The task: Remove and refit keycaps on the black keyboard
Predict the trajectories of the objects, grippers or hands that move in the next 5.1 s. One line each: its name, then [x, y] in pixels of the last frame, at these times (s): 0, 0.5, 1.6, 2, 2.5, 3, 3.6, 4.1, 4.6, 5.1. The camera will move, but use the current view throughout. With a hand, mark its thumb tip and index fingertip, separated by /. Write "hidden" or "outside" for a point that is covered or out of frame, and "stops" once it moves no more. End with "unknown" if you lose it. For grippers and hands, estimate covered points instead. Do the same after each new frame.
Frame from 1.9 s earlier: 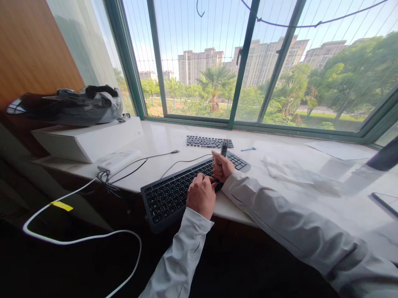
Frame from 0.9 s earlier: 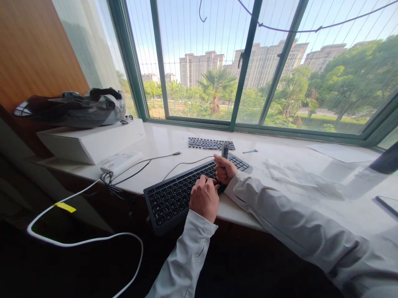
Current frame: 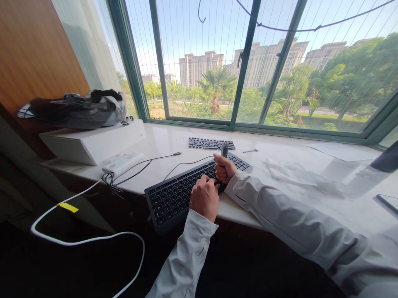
black keyboard: [197, 187] [197, 186] [196, 186] [196, 187] [199, 185] [199, 185] [200, 184] [201, 175] [200, 176] [197, 176]
dark gray keycap puller tool: [223, 160] [217, 159] [222, 160] [224, 161] [224, 165] [223, 164] [232, 161] [237, 158] [230, 161] [234, 156]
left hand: [217, 185]/[217, 184] [217, 185]/[216, 185] [218, 185]/[217, 185] [216, 185]/[215, 184] [213, 184]/[215, 185] [216, 184]/[217, 184] [224, 185]/[221, 175] [224, 181]/[220, 172] [225, 185]/[219, 180] [220, 185]/[215, 175]
right hand: [213, 154]/[222, 165] [206, 156]/[216, 163] [212, 154]/[221, 163] [212, 157]/[222, 167] [210, 164]/[222, 175] [209, 163]/[222, 173] [224, 150]/[233, 163] [231, 147]/[235, 161] [223, 150]/[229, 163] [228, 147]/[231, 157]

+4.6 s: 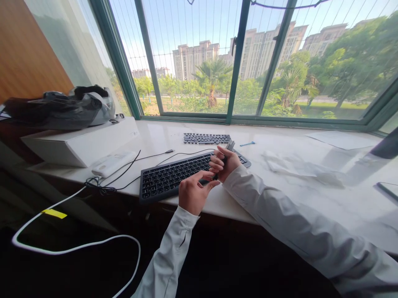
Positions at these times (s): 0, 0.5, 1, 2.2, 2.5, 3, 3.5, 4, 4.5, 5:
dark gray keycap puller tool: [225, 156] [229, 151] [227, 147] [216, 156] [218, 153] [216, 153] [213, 161] stops
black keycap: hidden [213, 189] [210, 189] [206, 169] [206, 168] [205, 167] hidden hidden hidden hidden
left hand: [220, 182]/[214, 176] [216, 181]/[210, 172] [214, 193]/[210, 187] [204, 169]/[206, 167] [204, 167]/[208, 166] [206, 170]/[204, 164] [205, 172]/[205, 168] [205, 174]/[207, 172] stops
right hand: [217, 145]/[224, 158] [222, 141]/[226, 152] [215, 144]/[222, 151] [206, 166]/[206, 169] [208, 166]/[203, 164] [205, 166]/[203, 164] [208, 173]/[206, 169] stops

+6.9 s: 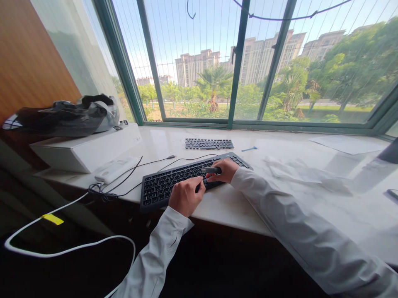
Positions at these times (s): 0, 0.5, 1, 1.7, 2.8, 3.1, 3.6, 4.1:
dark gray keycap puller tool: [212, 170] [228, 150] [217, 155] [218, 157] [217, 155] [221, 159] [218, 155] [217, 155]
right hand: [208, 180]/[207, 176] [220, 139]/[222, 155] [206, 146]/[214, 159] [210, 145]/[214, 162] [209, 149]/[215, 161] [213, 149]/[217, 161] [208, 146]/[215, 160] [211, 145]/[214, 159]

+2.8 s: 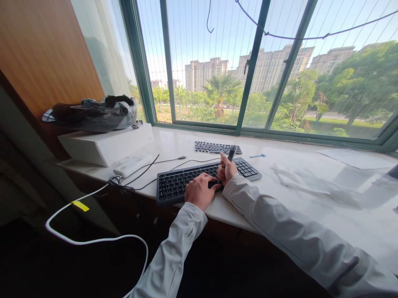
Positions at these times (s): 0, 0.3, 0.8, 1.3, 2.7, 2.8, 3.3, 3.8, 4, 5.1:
dark gray keycap puller tool: [229, 159] [233, 162] [230, 158] [230, 158] [243, 154] [244, 154] [228, 158] [228, 159] [234, 158] [223, 158]
right hand: [222, 152]/[227, 164] [226, 153]/[229, 164] [222, 150]/[227, 164] [224, 149]/[226, 162] [237, 143]/[237, 158] [238, 143]/[238, 158] [221, 148]/[224, 164] [220, 150]/[223, 165] [227, 149]/[231, 161] [214, 151]/[221, 165]

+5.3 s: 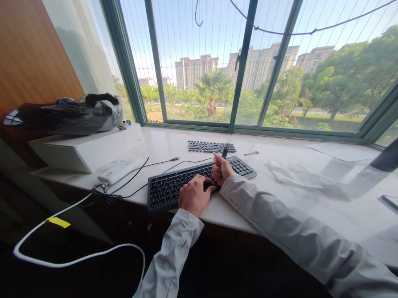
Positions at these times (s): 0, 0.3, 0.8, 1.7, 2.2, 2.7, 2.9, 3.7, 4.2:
dark gray keycap puller tool: [223, 159] [219, 159] [224, 159] [229, 154] [224, 159] [219, 164] [219, 164] [217, 170] [217, 169]
left hand: [215, 187]/[211, 182] [215, 186]/[211, 182] [214, 186]/[212, 182] [213, 183]/[210, 180] [207, 176]/[209, 171] [213, 182]/[213, 177] [212, 183]/[213, 180] [212, 184]/[216, 183] [214, 187]/[217, 184]

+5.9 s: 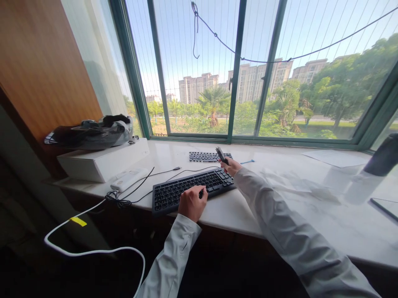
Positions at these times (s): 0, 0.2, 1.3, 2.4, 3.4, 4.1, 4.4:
dark gray keycap puller tool: [223, 157] [226, 158] [227, 163] [250, 191] [260, 188] [259, 192] [262, 182]
right hand: [218, 163]/[217, 161] [222, 156]/[220, 159] [229, 148]/[225, 160] [239, 173]/[255, 181] [257, 190]/[260, 183] [254, 187]/[253, 188] [252, 176]/[257, 178]

